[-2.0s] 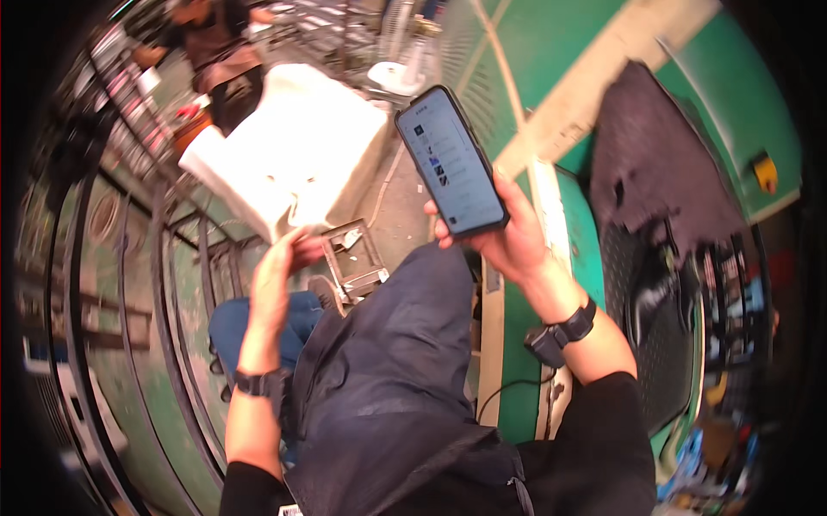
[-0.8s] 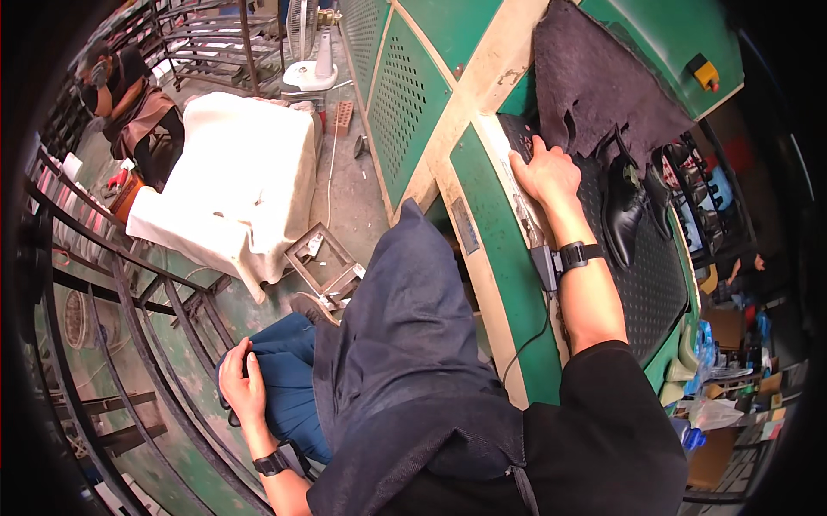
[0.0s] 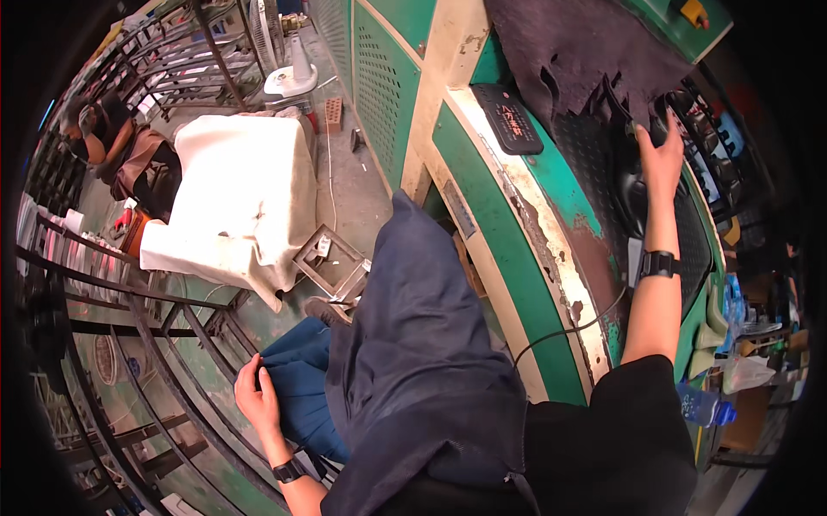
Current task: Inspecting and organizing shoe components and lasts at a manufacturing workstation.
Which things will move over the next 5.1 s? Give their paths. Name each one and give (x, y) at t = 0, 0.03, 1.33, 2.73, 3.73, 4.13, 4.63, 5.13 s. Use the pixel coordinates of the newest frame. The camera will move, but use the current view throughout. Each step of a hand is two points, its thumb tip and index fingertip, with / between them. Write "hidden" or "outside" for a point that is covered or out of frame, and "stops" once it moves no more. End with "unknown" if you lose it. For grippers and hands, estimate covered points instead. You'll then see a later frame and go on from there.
black leather shoe: (660, 135) (663, 137) (363, 354) (337, 377) (334, 340) (331, 353) (253, 382) (244, 469)
olive green shoe last: hidden hidden hidden hidden hidden hidden (336, 293) (233, 279)
left hand: (261, 371)/(257, 357) (262, 369)/(257, 355) (333, 358)/(367, 342) (268, 292)/(299, 289) (317, 357)/(326, 340) (299, 374)/(307, 348) (284, 480)/(243, 392) (272, 497)/(241, 453)
right hand: (640, 124)/(669, 113) (641, 131)/(669, 123) (379, 250)/(366, 264) (292, 303)/(292, 313) (331, 237)/(315, 266) (327, 227)/(302, 251) (351, 277)/(336, 298) (258, 272)/(254, 278)

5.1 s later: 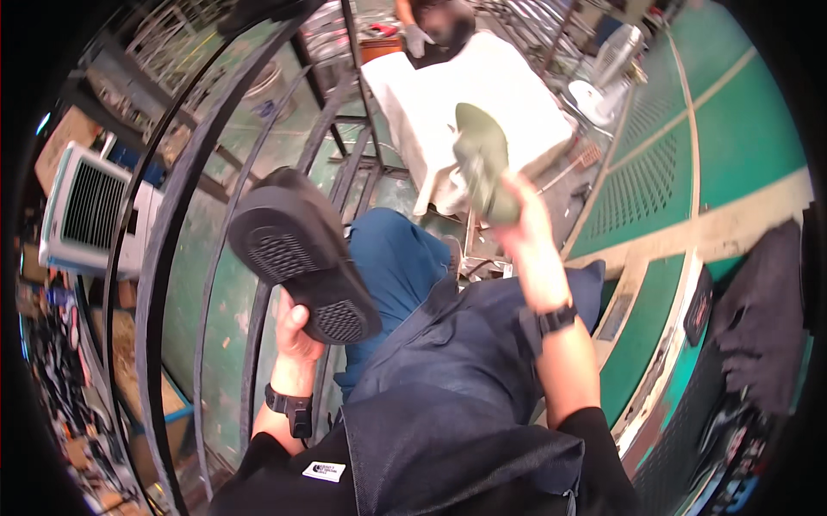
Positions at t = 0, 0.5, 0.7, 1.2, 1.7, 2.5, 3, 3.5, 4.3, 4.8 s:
black leather shoe: (304, 258) (334, 265) (348, 278) (341, 330) hidden hidden hidden hidden hidden hidden
black leather shoe: hidden hidden hidden hidden hidden (722, 433) (715, 426) (712, 438) (634, 364) (466, 305)
left hand: (306, 306)/(318, 247) (356, 283)/(348, 258) (342, 275)/(341, 260) (337, 331)/(338, 321) (353, 305)/(351, 299) (384, 178)/(387, 173) (394, 175)/(394, 166) (408, 188)/(412, 180) (594, 381)/(618, 308) (465, 283)/(483, 286)
right hand: (509, 186)/(491, 182) (365, 243)/(355, 240) (369, 255)/(361, 245) (501, 266)/(491, 268) (516, 258)/(504, 259) (735, 439)/(729, 443) (728, 422)/(718, 441) (722, 426)/(706, 447) (718, 375)/(707, 316) (527, 254)/(516, 252)

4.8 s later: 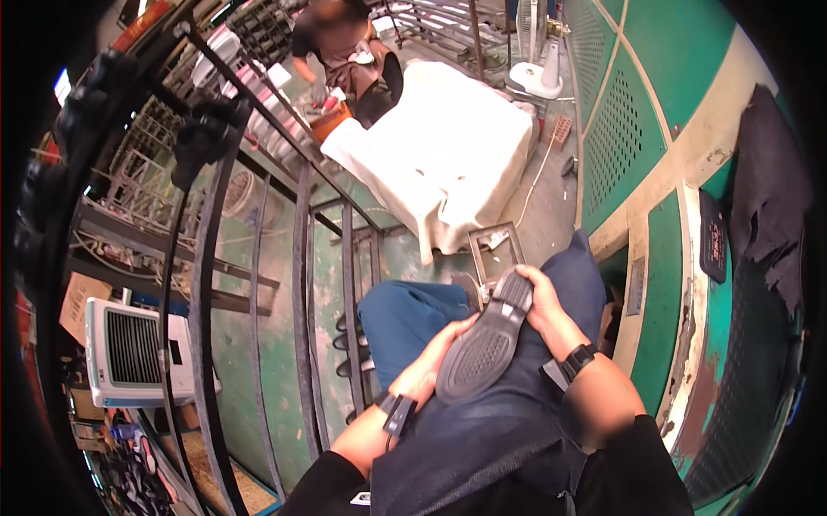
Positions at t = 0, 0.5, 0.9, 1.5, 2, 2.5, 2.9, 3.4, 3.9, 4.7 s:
black leather shoe: (485, 338) (479, 334) (480, 334) (468, 341) (470, 324) (454, 324) (455, 329) (477, 341) (319, 317) (382, 356)
left hand: (470, 322)/(489, 316) (467, 266)/(469, 263) (481, 251)/(491, 259) (475, 254)/(488, 269) (459, 265)/(479, 267) (437, 329)/(459, 321) (443, 330)/(464, 321) (455, 356)/(464, 325) (321, 373)/(357, 295) (377, 359)/(378, 354)
right hand: (520, 266)/(509, 268) (507, 265)/(494, 270) (503, 267)/(490, 270) (488, 266)/(476, 273) (496, 246)/(478, 261) (494, 241)/(474, 254) (490, 246)/(474, 253) (497, 257)/(489, 260) (494, 222)/(469, 220) (400, 338)/(388, 326)

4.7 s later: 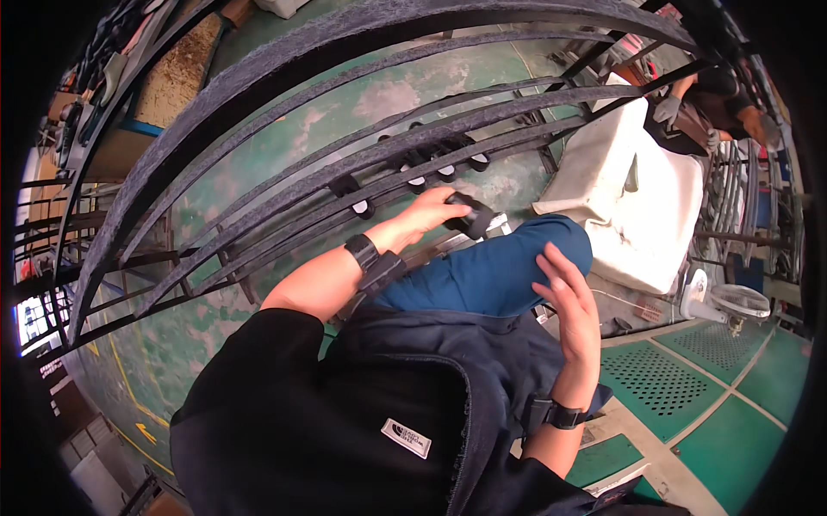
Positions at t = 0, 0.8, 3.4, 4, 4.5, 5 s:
black leather shoe: (469, 215) (288, 215) hidden hidden hidden hidden
black leather shoe: hidden hidden outside outside (546, 369) (531, 317)
left hand: (467, 212)/(467, 208) (321, 253)/(315, 246) (569, 213)/(573, 209) (606, 462)/(651, 461) (560, 357)/(547, 375) (568, 301)/(567, 288)
right hand: (554, 281)/(550, 251) (574, 316)/(569, 299) outside outside (602, 385)/(602, 371) (592, 317)/(587, 306)

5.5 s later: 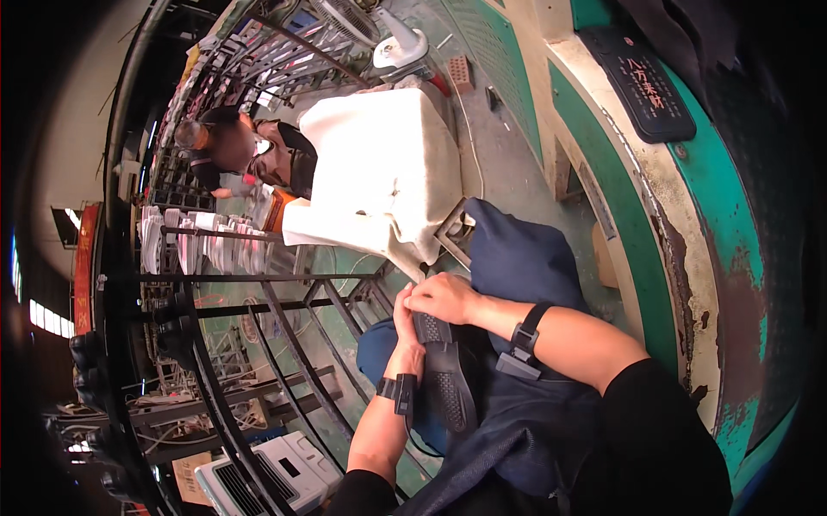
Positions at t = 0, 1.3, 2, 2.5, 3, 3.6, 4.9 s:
black leather shoe: (447, 370) (432, 359) (434, 371) (433, 385) (291, 419) (354, 451) (443, 405)
olive green shoe last: hidden hidden hidden (469, 299) (397, 323) (340, 235) hidden
left hand: (408, 284)/(429, 282) (434, 367)/(462, 345) (454, 374)/(472, 354) (386, 401)/(452, 363) (306, 479)/(309, 371) (359, 508)/(354, 441) (460, 401)/(460, 403)
right hand: (410, 302)/(416, 303) (415, 261)/(411, 284) (398, 275)/(392, 296) (439, 276)/(439, 269) (455, 327)/(429, 347) (360, 237)/(362, 255) (413, 345)/(417, 336)

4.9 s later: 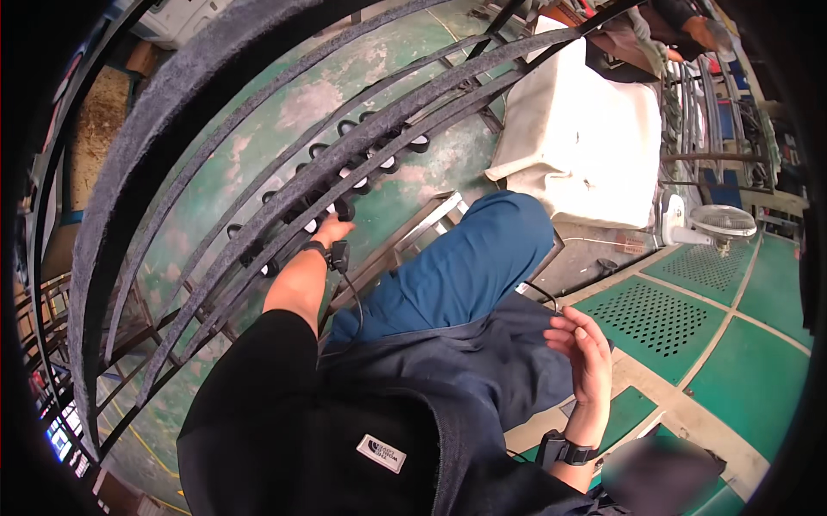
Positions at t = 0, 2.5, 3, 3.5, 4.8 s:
left hand: (345, 223)/(336, 216) (517, 197)/(530, 190) (514, 196)/(526, 189) (514, 205)/(525, 193) (524, 217)/(535, 203)

